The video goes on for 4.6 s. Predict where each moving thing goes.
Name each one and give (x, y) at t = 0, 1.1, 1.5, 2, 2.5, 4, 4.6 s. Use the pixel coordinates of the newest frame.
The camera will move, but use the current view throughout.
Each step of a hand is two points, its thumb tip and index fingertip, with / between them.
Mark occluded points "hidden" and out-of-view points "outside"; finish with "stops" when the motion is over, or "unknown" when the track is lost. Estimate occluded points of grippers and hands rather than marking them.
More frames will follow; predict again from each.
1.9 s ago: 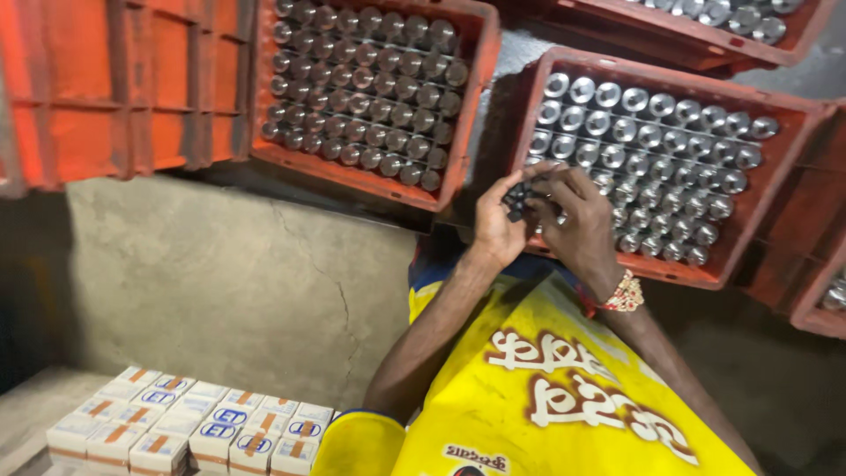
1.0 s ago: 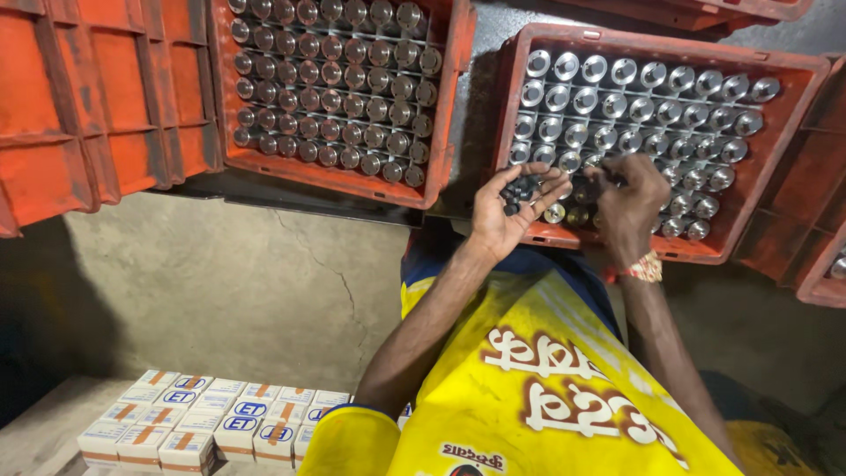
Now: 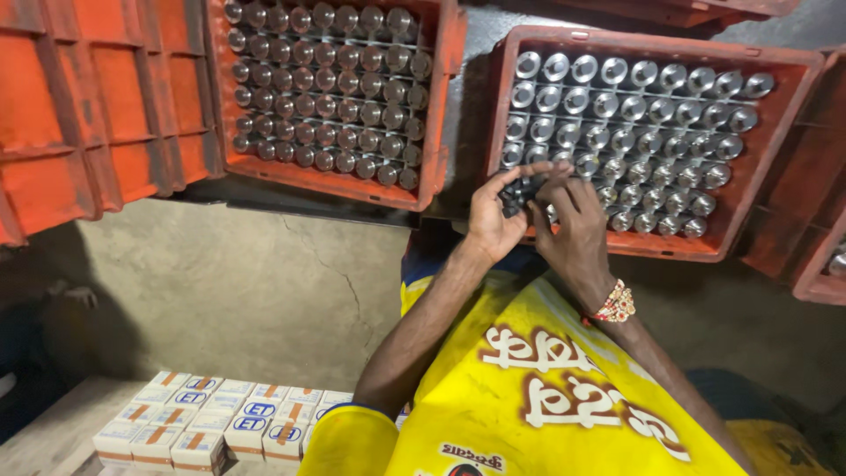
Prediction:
left hand: (513, 168)/(554, 163) (512, 165)/(543, 160) (526, 165)/(561, 158) (529, 168)/(561, 170) (529, 168)/(563, 168) (531, 164)/(571, 158) (534, 166)/(569, 164)
right hand: (536, 206)/(541, 193) (614, 189)/(615, 181) (590, 180)/(589, 165) (653, 177)/(659, 163) (654, 158)/(655, 151) (567, 201)/(575, 192) (696, 191)/(706, 190)

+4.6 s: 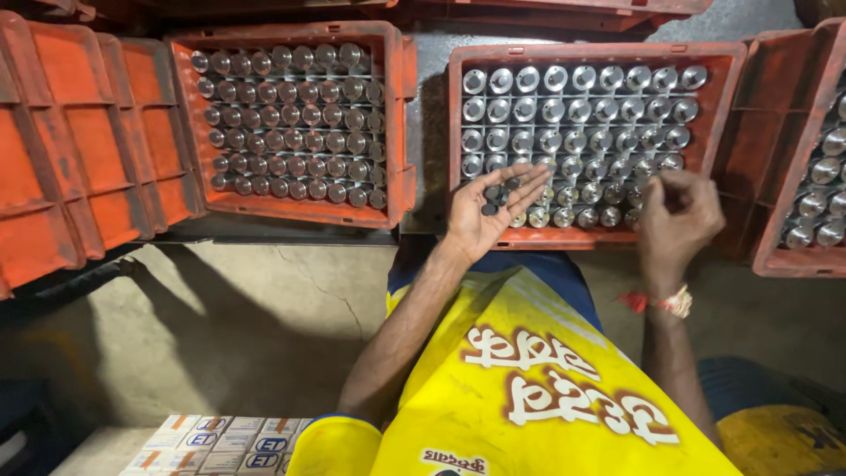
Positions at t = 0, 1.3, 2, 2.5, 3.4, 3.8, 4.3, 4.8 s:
handful of small black caps: (498, 196) (498, 209) (481, 201) (460, 210) (432, 211) (448, 213) (444, 210) (458, 211)
left hand: (497, 174)/(530, 169) (503, 182)/(538, 178) (482, 175)/(517, 166) (452, 190)/(478, 192) (418, 192)/(438, 184) (433, 191)/(465, 169) (433, 189)/(461, 170) (452, 182)/(480, 169)
right hand: (652, 181)/(661, 179) (673, 174)/(677, 165) (685, 168)/(682, 166) (456, 236)/(453, 220) (495, 201)/(486, 189) (459, 223)/(458, 211) (516, 185)/(517, 180) (468, 207)/(460, 197)

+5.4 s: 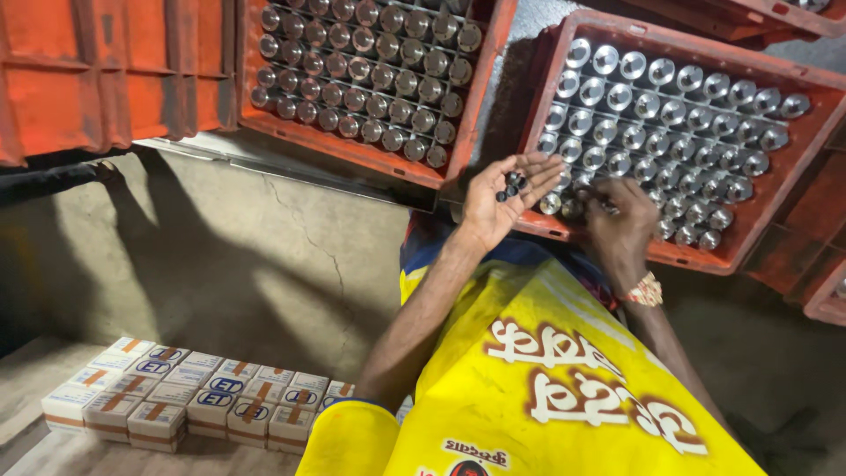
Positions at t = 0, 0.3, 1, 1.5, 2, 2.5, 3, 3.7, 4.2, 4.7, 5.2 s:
handful of small black caps: (510, 185) (509, 184) (536, 195) (537, 192) (535, 190) (536, 189) (539, 191) (653, 206) (648, 195) (642, 183) (636, 170)
left hand: (511, 158)/(543, 159) (510, 157)/(540, 157) (545, 166)/(579, 165) (544, 162)/(580, 165) (541, 161)/(574, 167) (543, 159)/(576, 167) (546, 161)/(582, 167) (674, 182)/(693, 202) (602, 104)/(604, 109) unknown
right hand: (592, 193)/(597, 185) (588, 202)/(588, 192) (555, 204)/(563, 189) (600, 214)/(612, 213) (620, 201)/(619, 194) (615, 197)/(623, 196) (601, 187)/(612, 173) (734, 228)/(749, 224) outside outside (656, 185)/(675, 168)

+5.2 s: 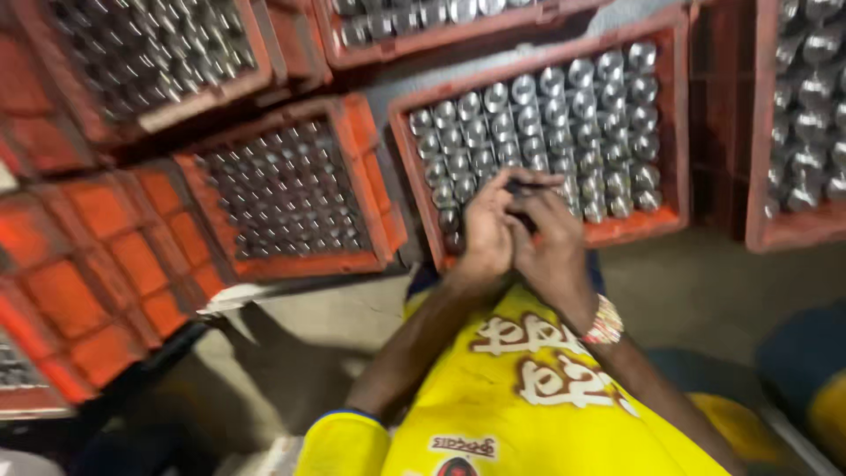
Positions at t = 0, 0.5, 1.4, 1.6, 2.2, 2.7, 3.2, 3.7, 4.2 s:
handful of small black caps: (516, 193) (477, 216) (447, 238) (449, 238) (488, 224) (483, 232) hidden hidden hidden
left hand: (505, 172)/(531, 182) (467, 201)/(481, 208) (435, 224)/(447, 230) (440, 222)/(453, 226) (481, 213)/(502, 203) (477, 219)/(500, 211) (485, 201)/(519, 192) (498, 209)/(542, 206) (488, 207)/(528, 204)
right hand: (510, 216)/(513, 199) (590, 199)/(591, 190) (565, 188)/(570, 185) (564, 190)/(575, 186) (534, 218)/(530, 210) (597, 186)/(600, 191) (508, 213)/(518, 209) (619, 186)/(621, 179) (623, 177)/(628, 179)

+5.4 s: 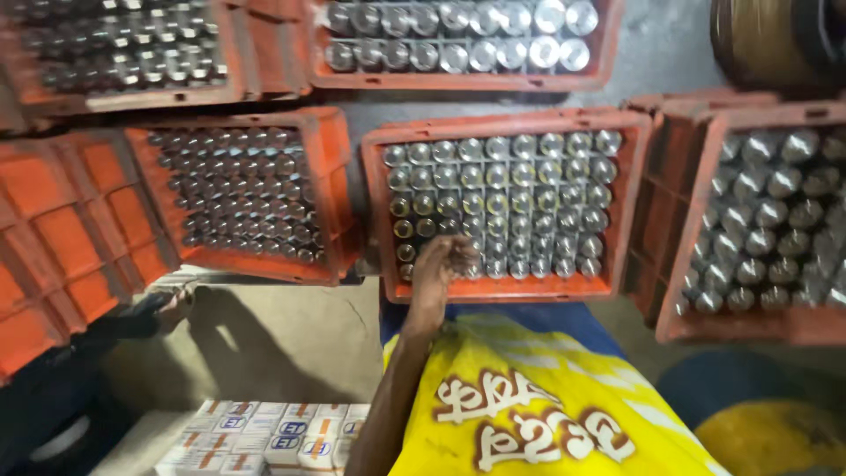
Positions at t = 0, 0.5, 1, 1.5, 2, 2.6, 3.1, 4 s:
left hand: (445, 242)/(465, 243) (439, 240)/(458, 239) (512, 195)/(546, 176) (453, 232)/(492, 232) (453, 239)/(484, 245) (449, 238)/(474, 247) (434, 232)/(462, 240) (426, 226)/(460, 230)

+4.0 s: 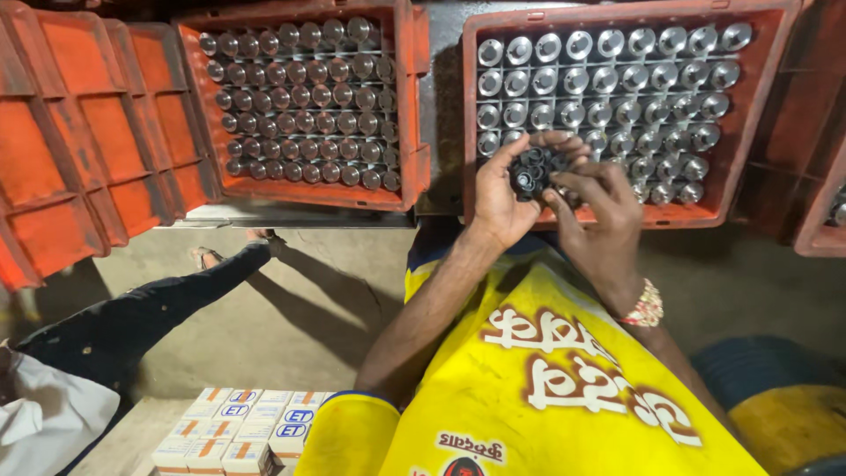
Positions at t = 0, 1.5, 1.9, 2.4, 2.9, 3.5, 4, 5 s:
handful of small black caps: (535, 173) (531, 166) (493, 172) (456, 179) (450, 175) (472, 173) (467, 177) (477, 180)
left hand: (518, 136)/(561, 137) (517, 139)/(554, 140) (475, 149)/(511, 144) (437, 160)/(462, 152) (429, 157)/(452, 148) (451, 155)/(479, 148) (447, 158)/(471, 152) (464, 157)/(491, 152)
right hand: (556, 197)/(562, 181) (698, 168)/(700, 166) (491, 215)/(488, 200) (500, 206)/(503, 195) (510, 229)/(504, 218) (470, 202)/(486, 193) (545, 191)/(541, 184) (470, 195)/(476, 182)

